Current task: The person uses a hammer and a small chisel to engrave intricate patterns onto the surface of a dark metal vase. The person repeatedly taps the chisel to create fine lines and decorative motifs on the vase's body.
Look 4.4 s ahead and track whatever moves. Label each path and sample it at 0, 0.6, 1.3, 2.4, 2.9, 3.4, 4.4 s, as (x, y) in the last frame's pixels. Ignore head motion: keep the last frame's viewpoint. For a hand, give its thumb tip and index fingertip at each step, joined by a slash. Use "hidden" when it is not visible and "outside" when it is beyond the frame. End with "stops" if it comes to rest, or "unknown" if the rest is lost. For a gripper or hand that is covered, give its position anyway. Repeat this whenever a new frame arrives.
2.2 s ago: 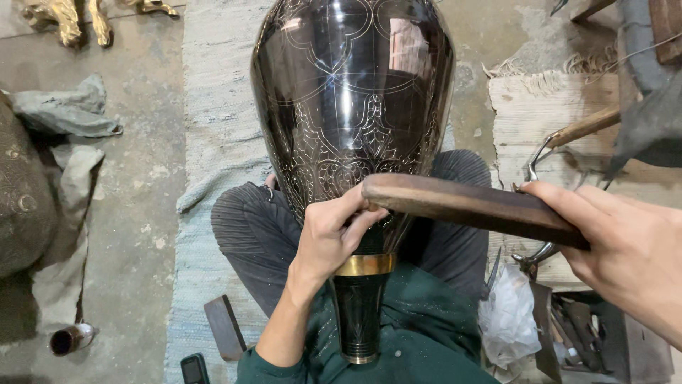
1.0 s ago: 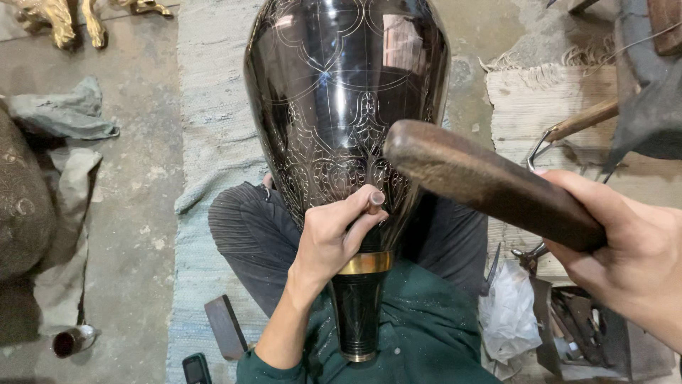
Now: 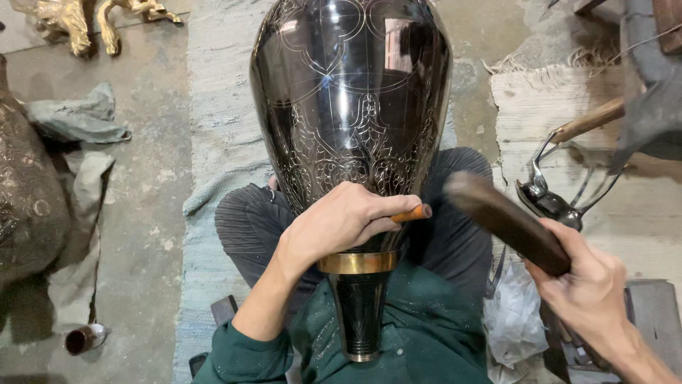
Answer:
flat wooden mallet stick: (509, 222) (578, 185) (489, 184) (468, 211) (477, 233) (481, 205) (457, 217)
small orange-handled chisel: (407, 214) (378, 207) (376, 203) (362, 217) (359, 209) (356, 202) hidden
left hand: (399, 228)/(421, 201) (383, 219)/(386, 193) (378, 217)/(378, 193) (373, 224)/(363, 215) (371, 227)/(370, 203) (373, 212)/(361, 183) (369, 218)/(365, 206)
right hand: (531, 257)/(541, 216) (539, 247)/(555, 227) (532, 241)/(530, 182) (543, 249)/(523, 190) (558, 270)/(531, 202) (550, 252)/(531, 195) (569, 217)/(528, 180)

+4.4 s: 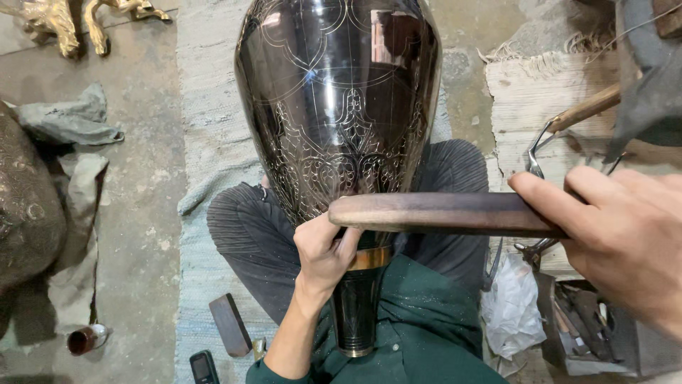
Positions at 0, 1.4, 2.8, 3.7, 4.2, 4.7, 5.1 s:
flat wooden mallet stick: (450, 214) (537, 239) (477, 246) (453, 237) (511, 217) (436, 217) (436, 186)
small orange-handled chisel: hidden (405, 215) (347, 195) (398, 198) (397, 200) (360, 208) (334, 213)
left hand: (362, 218)/(357, 205) (400, 229)/(421, 204) (358, 199)/(358, 179) (392, 216)/(411, 185) (390, 217)/(408, 189) (354, 212)/(351, 210) (354, 207)/(335, 203)
right hand: (563, 212)/(521, 175) (505, 278)/(520, 263) (499, 285)/(510, 252) (467, 283)/(478, 249) (511, 254)/(536, 211) (541, 224)/(503, 183) (542, 208)/(498, 162)

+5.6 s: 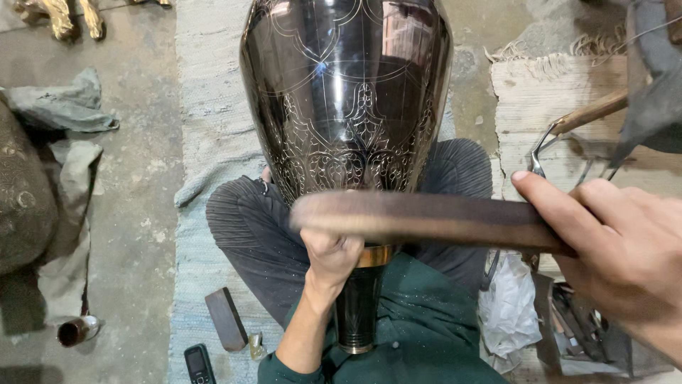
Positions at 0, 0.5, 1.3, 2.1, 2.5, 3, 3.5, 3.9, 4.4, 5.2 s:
flat wooden mallet stick: (432, 219) (468, 206) (461, 205) (534, 165) (527, 240) (467, 236) (538, 227) (482, 155) (482, 141) (520, 139)
small orange-handled chisel: (331, 213) (322, 212) (370, 155) (392, 168) (418, 194) (414, 180) (412, 184) (367, 165) (356, 152) (386, 155)
left hand: (357, 220)/(370, 209) (343, 214)/(330, 199) (379, 174)/(371, 130) (386, 189)/(401, 144) (399, 203)/(435, 181) (399, 192)/(434, 164) (396, 196)/(428, 166) (370, 183)/(366, 146) (371, 166)/(355, 131) (385, 175)/(392, 132)
right hand: (551, 234)/(519, 177) (495, 253)/(503, 213) (481, 253)/(491, 212) (538, 235)/(545, 185) (491, 272)/(515, 251) (469, 281)/(486, 253) (513, 251)/(534, 224) (548, 204)/(537, 144) (552, 199)/(534, 136) (543, 197)/(548, 144)

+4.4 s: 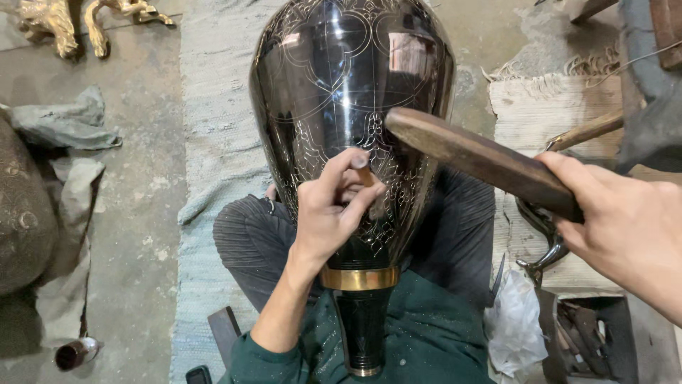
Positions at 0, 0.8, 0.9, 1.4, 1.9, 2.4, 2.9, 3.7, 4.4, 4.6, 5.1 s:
flat wooden mallet stick: (485, 162) (522, 161) (494, 193) (477, 221) (482, 243) (594, 159) (473, 204) (497, 161) (527, 202) (533, 214) (540, 239)
small orange-handled chisel: (363, 173) (394, 177) (395, 183) (406, 191) (415, 212) (386, 190) (389, 198) (383, 192) (403, 198) (411, 195) (419, 209)
left hand: (378, 186)/(363, 153) (393, 196)/(399, 156) (394, 197)/(400, 159) (397, 211)/(418, 170) (399, 223)/(431, 202) (383, 210)/(394, 173) (391, 215)/(382, 197) (387, 204)/(387, 172) (402, 216)/(412, 183) (407, 216)/(422, 182) (412, 227)/(435, 196)
right hand: (554, 218)/(536, 158) (546, 217)/(550, 166) (552, 229)/(548, 182) (505, 268)/(511, 230) (503, 272)/(523, 244) (546, 242)/(552, 217) (544, 248)/(537, 191) (549, 220)/(545, 164) (548, 251)/(563, 207) (541, 264)/(555, 217) (521, 284)/(541, 259)

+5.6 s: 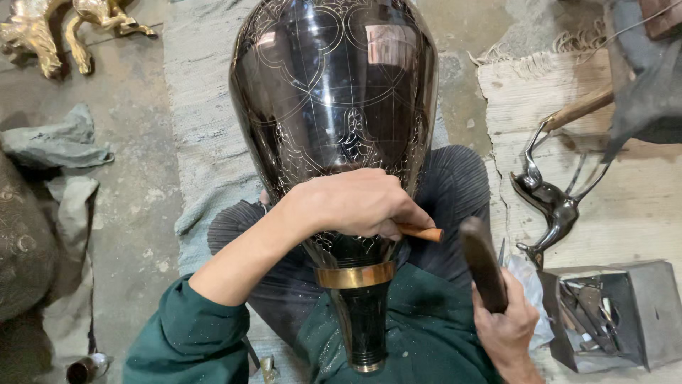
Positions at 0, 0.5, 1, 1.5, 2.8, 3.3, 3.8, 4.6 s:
flat wooden mallet stick: (483, 265) (505, 279) (457, 237) (493, 201) (460, 192) (493, 117) (439, 149) (450, 152)
small orange-handled chisel: (419, 231) (418, 231) (378, 191) (394, 194) (348, 174) (352, 173) stops
left hand: (398, 242)/(433, 225) (394, 241)/(431, 225) (382, 209)/(385, 174) (387, 214)/(403, 180) (359, 188)/(348, 163) (359, 188)/(351, 157) (364, 189)/(356, 166) (366, 189)/(354, 162)
right hand: (477, 286)/(495, 274) (476, 286)/(490, 280) (482, 276)/(491, 243) (523, 243)/(526, 204) (508, 230)/(501, 185) (531, 185)/(520, 133) (520, 171)/(497, 116) (534, 186)/(509, 130)

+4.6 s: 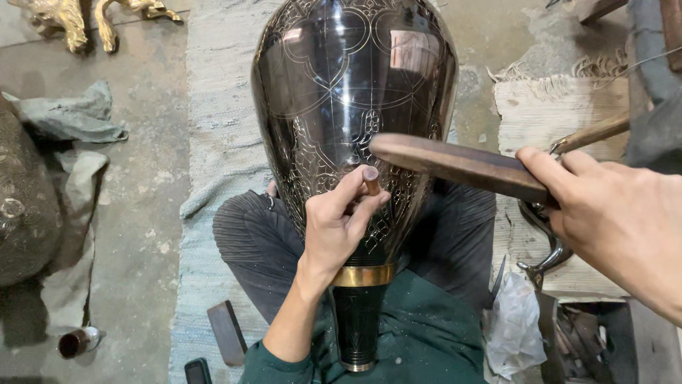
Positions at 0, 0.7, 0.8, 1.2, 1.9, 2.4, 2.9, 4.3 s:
flat wooden mallet stick: (466, 167) (489, 237) (532, 253) (475, 246) (476, 213) (508, 131) (498, 153) (475, 157)
small orange-handled chisel: (372, 182) (420, 201) (425, 208) (427, 197) (374, 164) (389, 166) (392, 170) (382, 184)
left hand: (380, 197)/(371, 168) (409, 215)/(434, 189) (411, 221)/(437, 199) (419, 214)/(444, 186) (385, 181)/(381, 148) (391, 187)/(391, 149) (393, 190)/(394, 154) (386, 200)/(383, 177)
right hand: (548, 208)/(527, 151) (507, 277)/(527, 243) (493, 284)/(518, 257) (469, 289)/(487, 265) (511, 259)/(514, 220) (561, 194)/(548, 148) (562, 208)/(559, 150) (560, 209)/(543, 150)

